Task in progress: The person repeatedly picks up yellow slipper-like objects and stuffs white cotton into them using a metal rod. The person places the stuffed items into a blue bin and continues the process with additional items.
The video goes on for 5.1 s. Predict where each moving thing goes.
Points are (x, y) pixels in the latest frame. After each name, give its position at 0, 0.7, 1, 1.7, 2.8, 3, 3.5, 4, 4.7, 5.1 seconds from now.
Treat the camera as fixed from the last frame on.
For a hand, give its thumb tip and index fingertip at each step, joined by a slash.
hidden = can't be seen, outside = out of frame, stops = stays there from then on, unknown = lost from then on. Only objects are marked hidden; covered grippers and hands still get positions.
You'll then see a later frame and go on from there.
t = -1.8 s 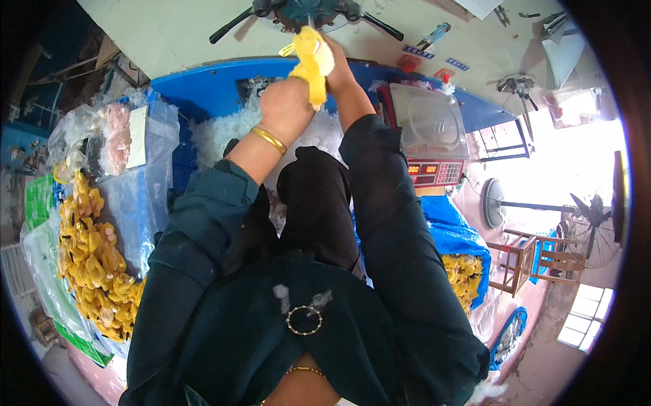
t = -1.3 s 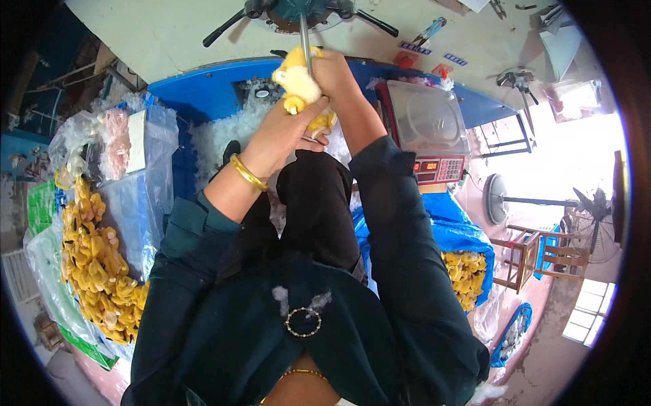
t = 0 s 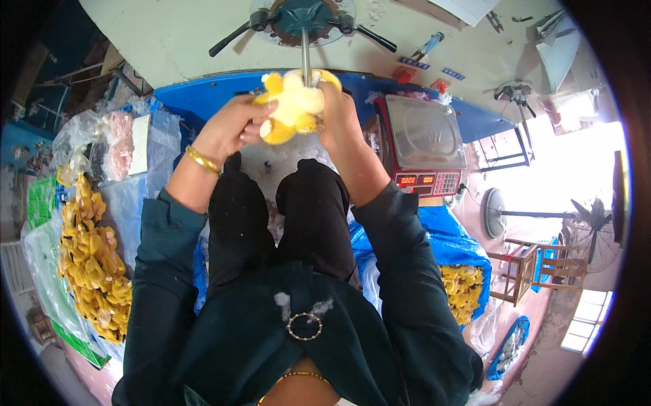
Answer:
yellow plush toy: (296, 105) (311, 75) (306, 108) (304, 94) (421, 145) (423, 146) (420, 145) hidden hidden hidden
yellow plush toy: hidden hidden hidden hidden hidden hidden hidden (141, 302) (131, 231) (218, 200)
left hand: (280, 102)/(281, 107) (325, 72)/(329, 75) (326, 111)/(326, 105) (317, 85)/(319, 91) (279, 167)/(285, 178) (274, 182)/(282, 189) (258, 207)/(265, 210) (170, 267)/(153, 260) (126, 231)/(124, 235) (196, 186)/(195, 187)
right hand: (323, 80)/(307, 80) (291, 59)/(284, 63) (305, 68)/(291, 72) (309, 60)/(292, 66) (443, 145)/(433, 152) (443, 169)/(442, 175) (432, 163)/(436, 150) (436, 237)/(440, 232) (301, 176)/(299, 169) (234, 197)/(240, 179)

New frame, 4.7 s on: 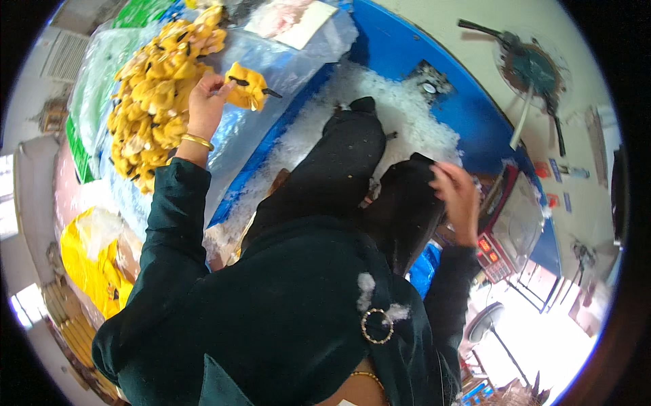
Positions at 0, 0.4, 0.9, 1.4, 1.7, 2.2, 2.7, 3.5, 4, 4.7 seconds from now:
yellow plush toy: (245, 87) (390, 138) (415, 186) (450, 190) (512, 161) (514, 163) (518, 139) (494, 152) (508, 149) (508, 142)
left hand: (236, 83)/(230, 85) (367, 106)/(363, 105) (409, 173)/(413, 166) (431, 197)/(438, 187) (487, 136)/(496, 132) (493, 126)/(501, 125) (513, 107)/(509, 100) (516, 128)/(504, 120) (509, 138)/(494, 122) (507, 160)/(487, 133)
right hand: (441, 177)/(441, 169) (390, 145)/(404, 135) (423, 185)/(420, 161) (451, 193)/(456, 187) (508, 166)/(513, 163) (508, 169)/(513, 173) (493, 142)/(503, 156) (492, 146)/(497, 158) (503, 151)/(509, 137) (526, 120)/(509, 123)

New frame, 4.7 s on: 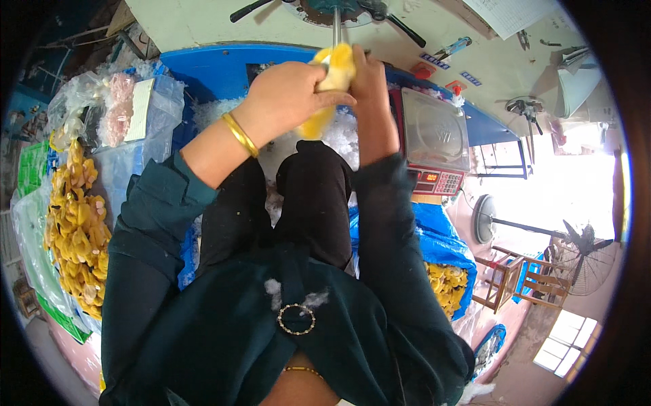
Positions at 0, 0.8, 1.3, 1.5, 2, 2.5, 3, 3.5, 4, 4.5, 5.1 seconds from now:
yellow plush toy: (329, 86) (320, 112) (330, 92) (331, 63) (326, 79) (319, 93) (319, 89) (322, 93) (338, 127) (306, 130) (269, 125)
left hand: (347, 99)/(312, 92) (311, 142)/(301, 116) (335, 108)/(323, 116) (328, 94)/(317, 86) (331, 103)/(332, 97) (325, 106)/(327, 100) (309, 90)/(310, 91) (306, 102)/(293, 80) (342, 156)/(335, 130) (312, 148)/(307, 131) (276, 150)/(272, 128)
right hand: (352, 44)/(339, 60) (330, 108)/(334, 102) (338, 64)/(320, 60) (329, 44)/(318, 40) (337, 43)/(328, 47) (352, 51)/(336, 52) (359, 56)/(342, 55) (356, 59)/(345, 62) (322, 125)/(344, 105) (332, 147)/(351, 135) (288, 149)/(313, 119)

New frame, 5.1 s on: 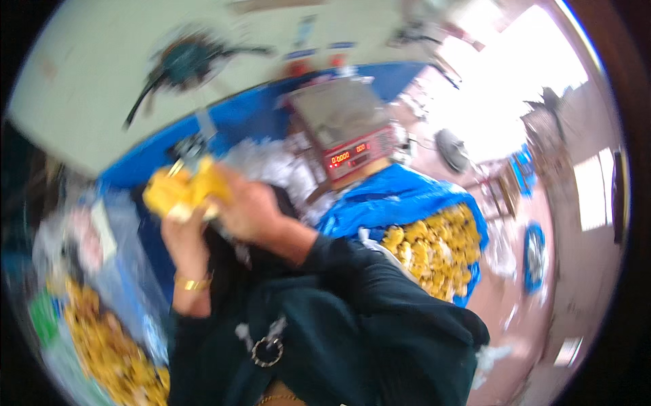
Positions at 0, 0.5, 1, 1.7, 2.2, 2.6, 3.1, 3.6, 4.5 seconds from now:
yellow plush toy: (186, 190) (195, 198) (192, 197) (186, 205) (188, 206) (194, 205) (198, 204) (199, 207) (233, 191)
left hand: (200, 205)/(191, 191) (214, 214)/(207, 201) (206, 212)/(194, 192) (193, 205)/(182, 187) (194, 212)/(188, 193) (196, 210)/(192, 191) (195, 213)/(199, 198) (198, 212)/(192, 195) (220, 193)/(197, 180)
right hand: (210, 199)/(217, 166) (214, 196)/(214, 175) (216, 219)/(212, 179) (225, 224)/(208, 193) (224, 218)/(214, 187) (226, 222)/(215, 194) (230, 216)/(223, 189) (236, 213)/(223, 188) (228, 167)/(225, 170)

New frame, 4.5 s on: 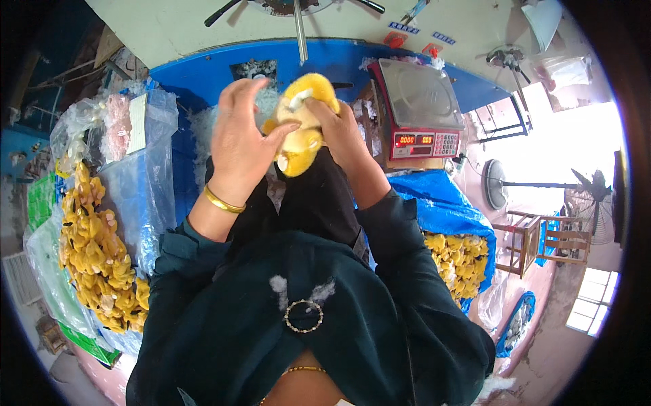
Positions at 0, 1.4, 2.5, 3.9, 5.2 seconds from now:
yellow plush toy: (302, 124) (298, 44) (311, 96) (312, 137) hidden
left hand: (290, 120)/(270, 99) (309, 36)/(308, 38) (300, 104)/(306, 103) (278, 177)/(280, 165) (162, 271)/(147, 278)
right hand: (307, 98)/(300, 102) (300, 23)/(285, 27) (338, 70)/(327, 70) (339, 150)/(343, 139) (422, 175)/(422, 168)

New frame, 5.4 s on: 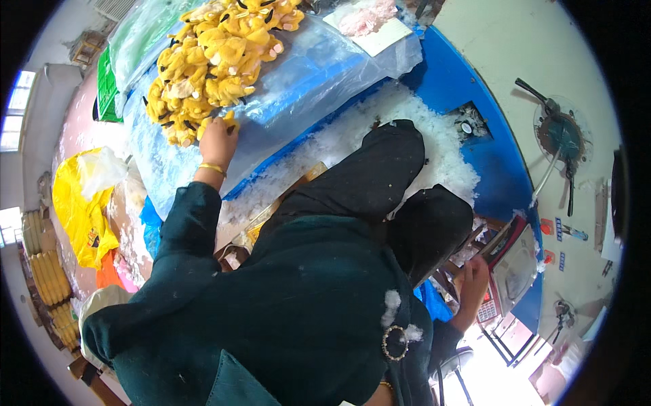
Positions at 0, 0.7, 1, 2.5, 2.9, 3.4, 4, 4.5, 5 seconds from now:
yellow plush toy: (218, 124) (438, 198) (460, 212) (519, 182) (512, 202) (517, 186) (524, 185) (511, 192) (524, 181)
left hand: (237, 131)/(227, 126) (438, 154)/(434, 154) (455, 201)/(462, 200) (543, 171)/(535, 159) (530, 192)/(524, 185) (531, 189)/(515, 175) (522, 203)/(519, 180) (492, 194)/(503, 181) (528, 191)/(507, 198)
right hand: (468, 263)/(470, 260) (446, 201)/(447, 200) (474, 213)/(476, 206) (531, 193)/(528, 197) (510, 199)/(512, 203) (510, 199)/(517, 207) (546, 172)/(534, 175) (527, 200)/(516, 194) (534, 178)/(528, 165)

